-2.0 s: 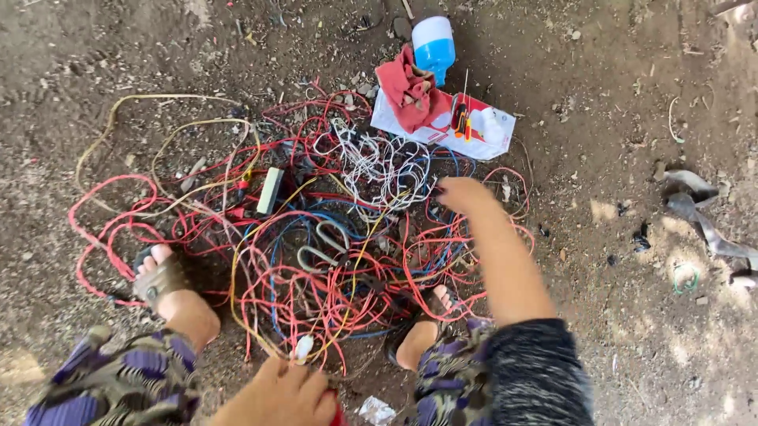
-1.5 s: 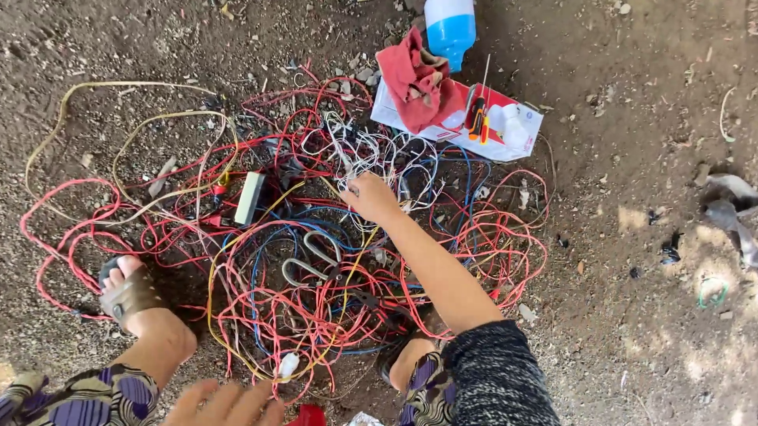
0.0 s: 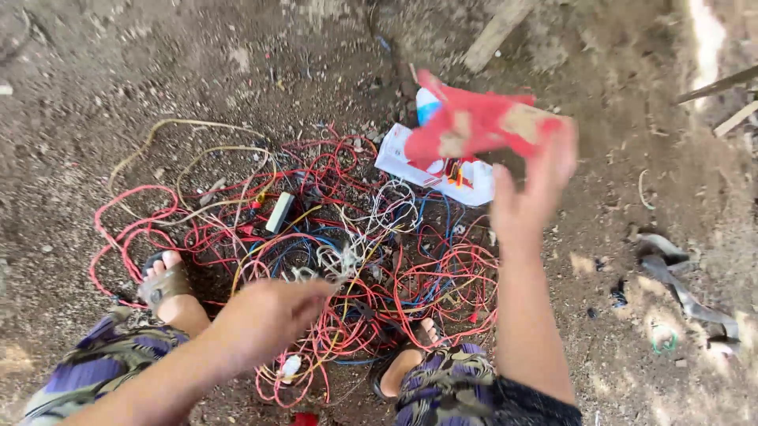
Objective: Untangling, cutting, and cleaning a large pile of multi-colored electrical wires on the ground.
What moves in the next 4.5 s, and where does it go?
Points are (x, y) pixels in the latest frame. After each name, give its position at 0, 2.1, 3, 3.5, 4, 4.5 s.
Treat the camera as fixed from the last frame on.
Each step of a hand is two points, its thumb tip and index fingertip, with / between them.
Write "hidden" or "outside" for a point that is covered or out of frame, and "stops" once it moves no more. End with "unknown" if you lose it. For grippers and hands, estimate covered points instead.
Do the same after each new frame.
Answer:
white electrical wire: (358, 237) hidden outside outside (310, 395) (320, 404)
red cloth rag: (486, 122) outside outside outside (486, 417) outside
right hand: (502, 168)/(557, 131) outside outside outside (489, 420)/(494, 386) (358, 423)/(353, 408)

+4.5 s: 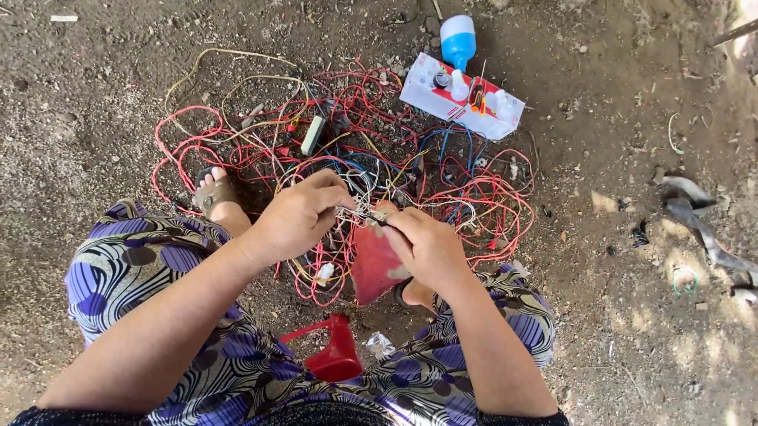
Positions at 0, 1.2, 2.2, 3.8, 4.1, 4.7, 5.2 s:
white electrical wire: (359, 204) (333, 201) (342, 202) (351, 223) (351, 220) (316, 212) (346, 200)
red cloth rag: (379, 258) (374, 279) (368, 282) (358, 284) (360, 287) (345, 281) (386, 301)
black tape piece: (378, 218) (340, 208) (343, 193) hidden outside hidden hidden
black tape piece: hidden (379, 220) hidden hidden hidden hidden (372, 245)
left hand: (329, 210)/(350, 210) (333, 186)/(346, 177) (335, 198)/(338, 195) outside outside (92, 244)/outside (367, 247)/(382, 241)
right hand: (389, 231)/(384, 224) (384, 226)/(376, 238) (366, 250)/(360, 238) (359, 237)/(357, 240) (351, 238)/(352, 241) (367, 255)/(356, 255) (381, 280)/(388, 288)

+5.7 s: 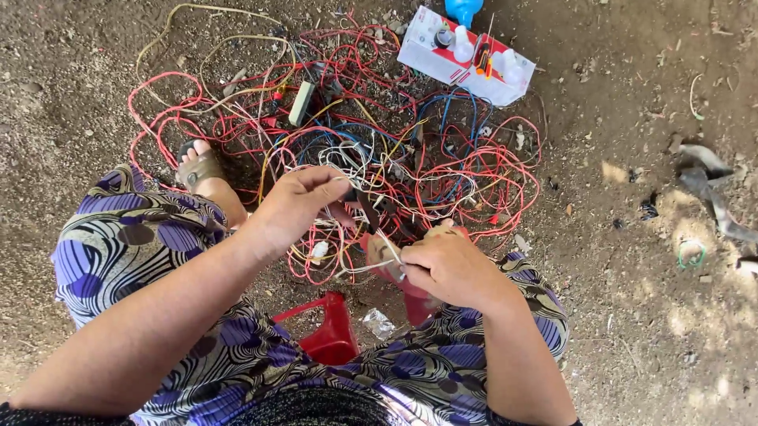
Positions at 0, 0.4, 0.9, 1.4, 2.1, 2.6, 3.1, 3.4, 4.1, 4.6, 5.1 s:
white electrical wire: (355, 195) (343, 188) (342, 182) (338, 180) (319, 182) (311, 182) (315, 189) (315, 185) (322, 193) (329, 201) (324, 202)
red cloth rag: (409, 278) (412, 278) (339, 281) (349, 272) (352, 288) (343, 301) (351, 291) (351, 297) (353, 297) (365, 294) (362, 295)
black tape piece: (366, 209) (374, 207) (344, 231) (349, 225) (354, 240) (342, 243) (339, 237) (335, 244) (346, 241) stops
left hand: (342, 180)/(356, 190) (326, 177)/(337, 185) (342, 224)/(325, 237) (332, 199)/(326, 213) (354, 231)/(360, 239) (349, 244)/(356, 241) (327, 224)/(327, 221) (322, 235)/(311, 228) (332, 229)/(333, 215) (322, 225)/(321, 209) (310, 215)/(306, 203)
right hand: (406, 269)/(416, 280) (405, 258)/(396, 213) (348, 239)/(341, 221) (363, 241)/(360, 239) (364, 248)/(340, 226) (346, 269)/(328, 221) (356, 252)/(357, 258) (357, 256)/(358, 262) (353, 254)/(356, 255) (368, 251)/(372, 266) (369, 250)/(378, 266)

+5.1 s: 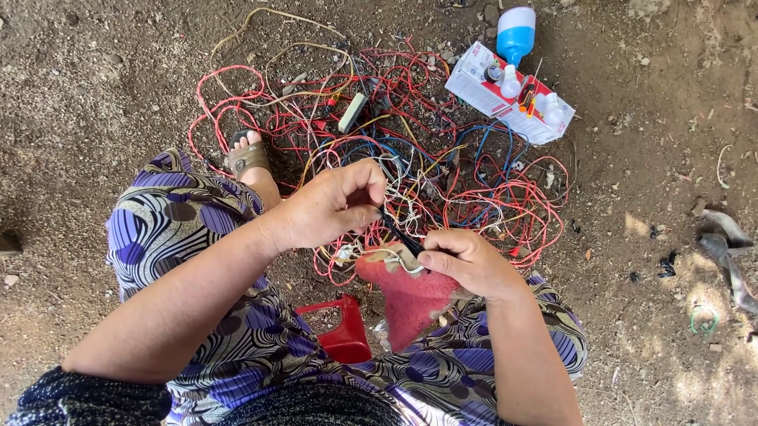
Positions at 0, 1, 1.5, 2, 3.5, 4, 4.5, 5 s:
white electrical wire: (391, 201) (380, 187) (350, 201) (323, 210) (331, 221) (333, 213) (365, 209) (395, 194)
red cloth rag: (409, 293) (406, 277) (390, 271) (358, 289) (376, 282) (380, 279) (387, 292) (447, 296)
black tape piece: (404, 237) (407, 221) (407, 236) (350, 248) hidden hidden hidden hidden
left hand: (378, 210)/(379, 198) (409, 238)/(405, 227) (332, 234)/(332, 232) (340, 265)/(343, 236) unknown
right hand: (423, 253)/(427, 269) (416, 242)/(422, 249) (415, 250)/(416, 238) (354, 258)/(360, 252) (382, 258)/(386, 261) (387, 251)/(391, 256) (412, 256)/(405, 255) (444, 272)/(441, 266)

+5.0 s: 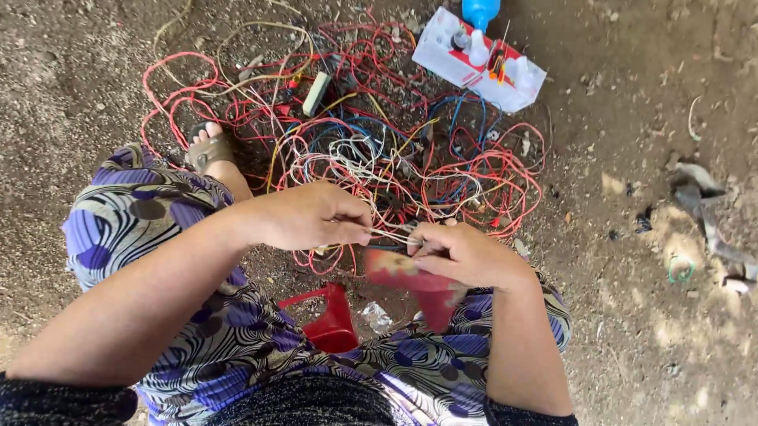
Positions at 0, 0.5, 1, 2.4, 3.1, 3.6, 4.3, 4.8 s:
white electrical wire: (355, 183) (354, 180) (360, 142) (326, 150) (314, 150) (361, 181) (360, 171) (354, 174)
red cloth rag: (420, 284) (459, 272) (502, 239) (439, 271) (415, 239) (384, 256) (428, 255) (384, 232)
left hand: (372, 227)/(370, 242) (98, 105)/(108, 146) (26, 106)/(77, 99) (181, 71)/(214, 82) (232, 87)/(226, 49) (381, 217)/(385, 215) (354, 169)/(353, 170) (365, 206)/(367, 202)
right hand: (415, 260)/(412, 254) (454, 234)/(455, 238) (516, 207)/(519, 208) (438, 230)/(438, 240) (423, 211)/(426, 218) (397, 231)/(401, 198) (453, 194)/(454, 183) (382, 247)/(391, 184)

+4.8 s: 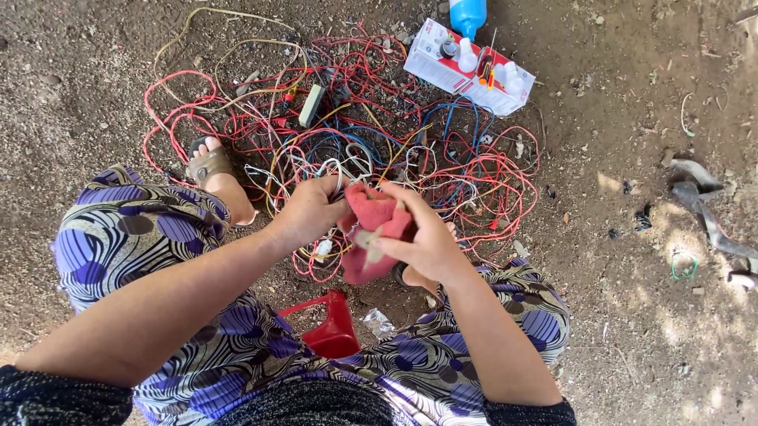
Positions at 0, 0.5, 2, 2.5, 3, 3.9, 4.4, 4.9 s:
white electrical wire: (343, 178) (355, 192) (364, 191) (349, 201) (360, 201) (348, 192) (359, 170) (343, 190)
red cloth rag: (374, 232) (386, 232) (441, 222) (356, 249) (405, 227) (368, 240) (442, 217) (396, 222)
left hand: (356, 209)/(358, 205) (360, 207)/(357, 204) (345, 207)/(347, 202) (362, 225)/(364, 218) (352, 220)/(353, 207) (343, 190)/(342, 189) (311, 155)/(313, 166) (342, 207)/(352, 207)
right hand: (373, 247)/(379, 186) (383, 219)/(390, 208) (446, 209)/(460, 194) (360, 248)/(360, 198) (413, 217)/(420, 210) (370, 232)/(376, 200) (458, 200)/(469, 191) (404, 227)/(404, 180)

